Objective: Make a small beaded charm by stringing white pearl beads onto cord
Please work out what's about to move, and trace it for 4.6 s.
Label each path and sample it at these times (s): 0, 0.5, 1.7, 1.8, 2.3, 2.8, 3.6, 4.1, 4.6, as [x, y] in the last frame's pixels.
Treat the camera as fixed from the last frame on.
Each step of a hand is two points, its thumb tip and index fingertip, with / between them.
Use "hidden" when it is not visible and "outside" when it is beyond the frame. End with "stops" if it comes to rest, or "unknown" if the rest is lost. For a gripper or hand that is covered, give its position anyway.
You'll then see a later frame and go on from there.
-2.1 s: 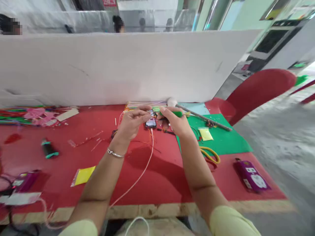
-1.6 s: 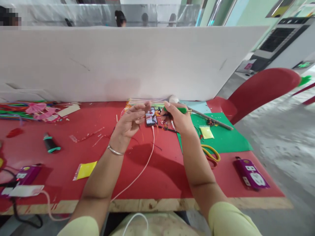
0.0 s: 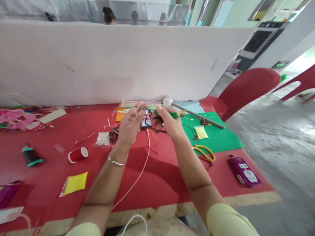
thin wire stem with green wrapped piece: [166, 114] [157, 120] [158, 116] [157, 116] [155, 115] stops
left hand: [144, 111]/[145, 105] [144, 114]/[137, 101] [141, 117]/[136, 108] [141, 116]/[138, 107] [142, 116]/[138, 105] [142, 118]/[139, 106] [139, 118]/[138, 108] stops
right hand: [158, 104]/[152, 115] [147, 116]/[146, 125] [154, 107]/[147, 117] [154, 107]/[146, 117] [153, 107]/[145, 117] [155, 107]/[147, 117] [157, 105]/[149, 116] stops

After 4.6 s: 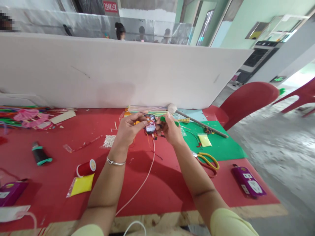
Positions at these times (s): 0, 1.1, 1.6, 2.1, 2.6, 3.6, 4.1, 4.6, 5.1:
thin wire stem with green wrapped piece: [163, 120] [161, 120] [158, 122] stops
left hand: [148, 121]/[148, 114] [146, 121]/[145, 112] [143, 124]/[142, 117] [143, 124]/[143, 120] [144, 123]/[144, 118] stops
right hand: [167, 112]/[158, 122] [165, 113]/[157, 123] [161, 114]/[153, 125] [162, 115]/[154, 126] [162, 115]/[154, 127] [161, 114]/[152, 125] [161, 115]/[151, 125] [161, 115]/[151, 125] [163, 116]/[153, 125]

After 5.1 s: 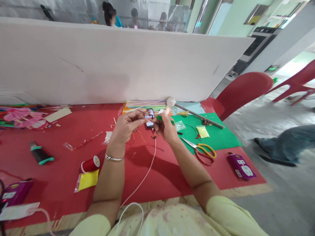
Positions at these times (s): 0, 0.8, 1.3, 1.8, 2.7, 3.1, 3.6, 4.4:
thin wire stem with green wrapped piece: [159, 119] [161, 121] [158, 120] [159, 120] [161, 121] [164, 123] [164, 123] [158, 128]
left hand: [146, 120]/[147, 113] [147, 119]/[147, 111] [144, 122]/[145, 119] [144, 122]/[146, 116] [144, 121]/[146, 120] [144, 120]/[146, 119] [145, 121]/[145, 119] [142, 119]/[143, 114]
right hand: [166, 112]/[155, 121] [158, 116]/[152, 120] [159, 113]/[154, 122] [157, 114]/[155, 123] [156, 118]/[153, 126] [156, 120]/[154, 129] [157, 118]/[153, 127] [152, 125]/[150, 126]

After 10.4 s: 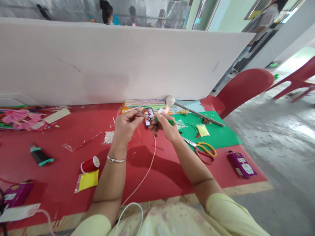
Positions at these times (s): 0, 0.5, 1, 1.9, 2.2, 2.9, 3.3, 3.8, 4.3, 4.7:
thin wire stem with green wrapped piece: [158, 120] [158, 120] [160, 122] [156, 127] [157, 126] [157, 120] [156, 121] [156, 124] [162, 123] [164, 125]
left hand: [143, 117]/[143, 112] [143, 117]/[143, 112] [143, 118]/[143, 113] [141, 122]/[143, 116] [142, 122]/[142, 119] [148, 119]/[147, 113] [148, 119]/[146, 113] [150, 117]/[147, 114] [146, 122]/[144, 119] [143, 125]/[145, 121]
right hand: [157, 112]/[153, 123] [158, 112]/[153, 123] [155, 117]/[151, 126] [151, 134]/[147, 123] [154, 131]/[147, 123] [160, 115]/[151, 123] [159, 117]/[150, 124] [155, 127]/[149, 123] [158, 126]/[151, 123] [159, 128]/[152, 126]

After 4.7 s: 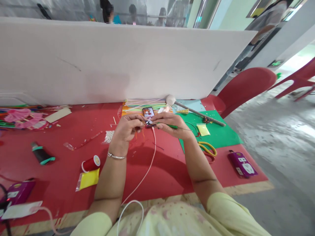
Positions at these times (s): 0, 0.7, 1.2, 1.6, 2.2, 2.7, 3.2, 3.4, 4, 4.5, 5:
thin wire stem with green wrapped piece: [164, 125] [158, 119] [157, 119] [158, 118] [160, 119] [162, 120] [159, 118] [159, 122] [158, 123] [163, 121] [165, 122]
left hand: [143, 124]/[145, 121] [149, 116]/[148, 108] [151, 117]/[149, 114] [151, 116]/[148, 113] [147, 118]/[144, 116] [146, 119]/[143, 117] [151, 118]/[148, 113] [153, 117]/[150, 112] [152, 117]/[149, 112] [149, 119]/[149, 114] [148, 122]/[147, 119]
right hand: [160, 127]/[152, 125] [161, 112]/[151, 118] unknown

